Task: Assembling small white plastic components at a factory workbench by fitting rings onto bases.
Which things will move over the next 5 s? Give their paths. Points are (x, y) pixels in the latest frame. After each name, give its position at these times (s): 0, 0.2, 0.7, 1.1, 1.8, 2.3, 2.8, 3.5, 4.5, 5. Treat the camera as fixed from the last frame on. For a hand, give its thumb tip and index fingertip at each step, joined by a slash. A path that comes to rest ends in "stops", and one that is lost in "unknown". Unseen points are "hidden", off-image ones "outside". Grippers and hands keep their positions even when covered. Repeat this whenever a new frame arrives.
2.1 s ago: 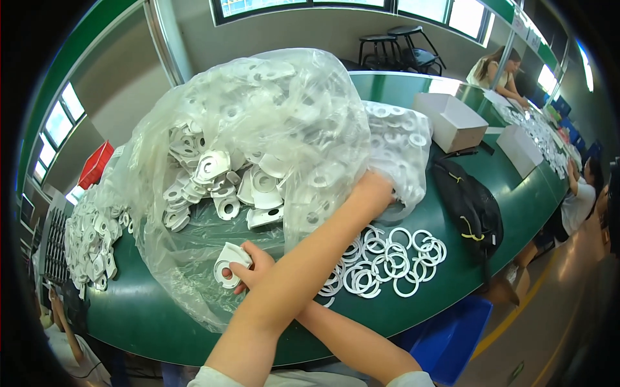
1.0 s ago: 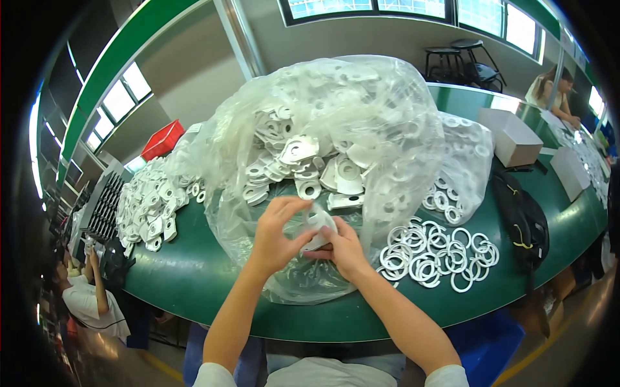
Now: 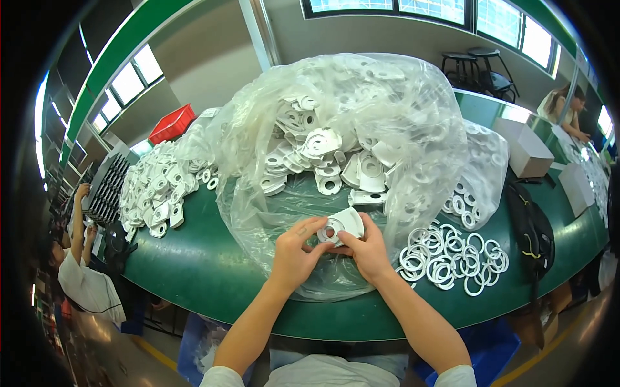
white plastic base: (343, 227) (343, 228) (341, 230) (343, 227) (332, 231) (329, 219) (344, 226) (351, 225) (340, 227) (340, 228)
small white plastic washer: (329, 232) (331, 234) (329, 237) (335, 233) (323, 236) (328, 233) (334, 231) (342, 229) (329, 230) (330, 231)
thin white plastic ring: hidden hidden hidden hidden hidden (407, 234) (298, 201) (305, 235) (327, 228) (328, 230)
left hand: (328, 244)/(328, 218) (330, 247)/(330, 220) (320, 238)/(318, 223) (328, 253)/(340, 241) (395, 264)/(400, 257) (404, 224)/(403, 225) (296, 203)/(299, 195) (299, 248)/(303, 239) (330, 247)/(338, 233) (330, 248)/(339, 235)
right hand: (343, 229)/(342, 215) (338, 235)/(341, 217) (340, 229)/(340, 218) (350, 224)/(345, 216) (324, 241)/(337, 215) (330, 234)/(332, 215) (341, 229)/(344, 216) (360, 219)/(354, 213) (350, 232)/(345, 219) (348, 234)/(343, 220)

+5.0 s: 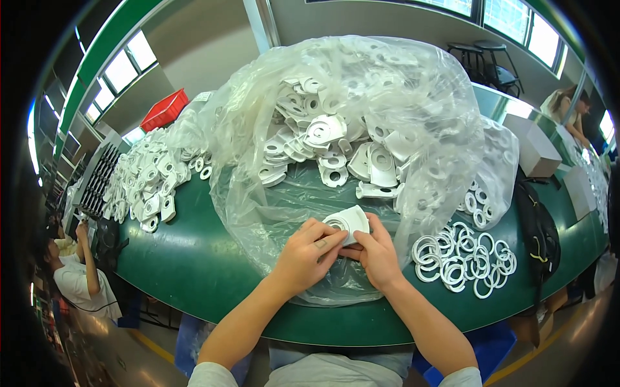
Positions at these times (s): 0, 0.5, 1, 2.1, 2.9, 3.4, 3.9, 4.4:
white plastic base: (348, 224) (349, 227) (354, 223) (341, 245) (345, 245) (348, 242) (346, 255) (334, 242)
thin white plastic ring: (335, 226) (336, 229) (338, 226) (342, 230) (345, 228) (347, 228) (344, 239) (332, 232)
left hand: (336, 246)/(347, 233) (333, 252)/(349, 232) (341, 252)/(351, 227) (334, 238)/(334, 227) (331, 233)/(335, 224) (332, 233)/(336, 222) (339, 242)/(342, 232) (331, 233)/(329, 221)
right hand: (356, 231)/(350, 215) (349, 242)/(350, 216) (357, 227)/(356, 216) (354, 231)/(347, 224) (356, 229)/(348, 225) (356, 229)/(349, 224) (348, 238)/(343, 236) (342, 245)/(338, 221)

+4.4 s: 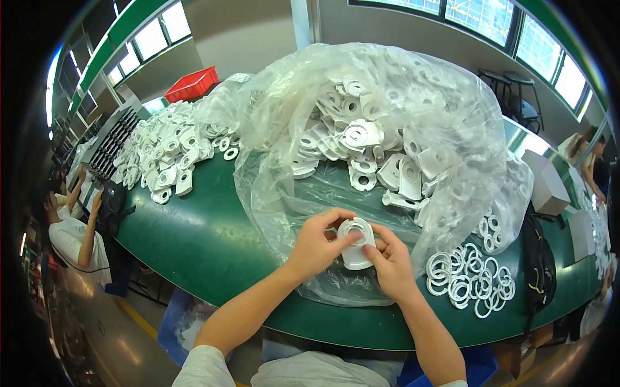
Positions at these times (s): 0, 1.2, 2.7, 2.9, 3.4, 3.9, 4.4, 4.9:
white plastic base: (356, 243) (339, 225) hidden hidden hidden hidden hidden hidden
thin white plastic ring: (356, 233) (339, 213) hidden hidden hidden hidden hidden hidden
white plastic base: hidden hidden (355, 163) (399, 207) (359, 216) (360, 223) (362, 232) (360, 229)
left hand: (354, 234)/(354, 222) (325, 227)/(331, 215) (362, 163)/(358, 154) (410, 222)/(409, 211) (472, 225)/(476, 221) (359, 202)/(360, 190) (363, 215)/(364, 205) (454, 287)/(458, 283)
right hand: (363, 248)/(362, 224) (377, 238)/(374, 223) (361, 234)/(390, 199) (368, 232)/(391, 202) (365, 222)/(359, 219) (370, 230)/(362, 217) (366, 229)/(362, 227) (360, 227)/(356, 223)

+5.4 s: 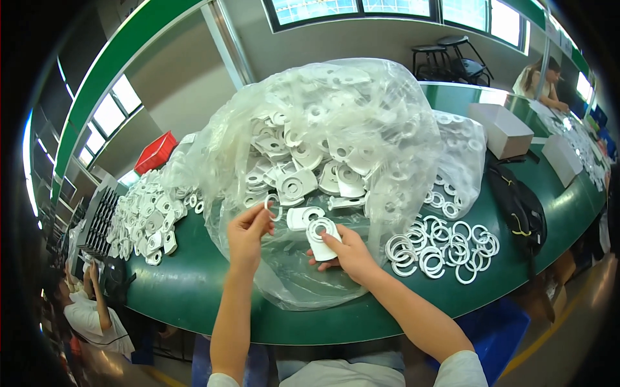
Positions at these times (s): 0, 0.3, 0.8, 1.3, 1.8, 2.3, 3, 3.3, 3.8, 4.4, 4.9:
white plastic base: (323, 240) (326, 240) (326, 240) (327, 242) (328, 243) (328, 244) (330, 239) (331, 239) (332, 239) (325, 244) (330, 251)
thin white plastic ring: (273, 208) (300, 229) (321, 227) (322, 229) (320, 229) (321, 231) (325, 228) (327, 228) (331, 227) (325, 234) (328, 238)
left hand: (270, 213)/(274, 205) (298, 231)/(295, 223) (308, 238)/(307, 226) (309, 238)/(311, 223) (315, 245)/(317, 233) (321, 248)/(322, 239) (325, 259)/(326, 242) (326, 263)/(328, 245) (313, 239)/(310, 225) (311, 238)/(314, 233) (320, 245)/(322, 236)
right hand: (323, 232)/(316, 233) (333, 227)/(320, 232) (333, 227)/(320, 233) (333, 229)/(319, 233) (335, 228)/(321, 235) (339, 226)/(321, 236) (341, 227)/(326, 234) (340, 231)/(328, 236) (336, 232)/(327, 230) (333, 240)/(323, 237) (333, 237)/(328, 244)

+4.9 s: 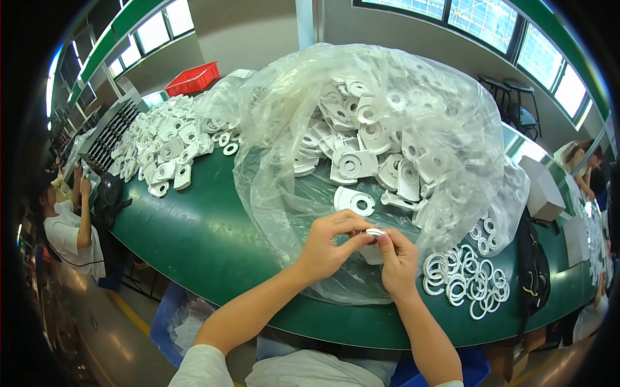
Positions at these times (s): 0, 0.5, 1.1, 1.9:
left hand: (365, 238)/(371, 229) (365, 242)/(366, 229) (177, 160)/(178, 164) (345, 195)/(347, 198)
right hand: (381, 234)/(370, 238) (389, 226)/(370, 241) (381, 228)/(363, 245) (370, 230)/(364, 222)

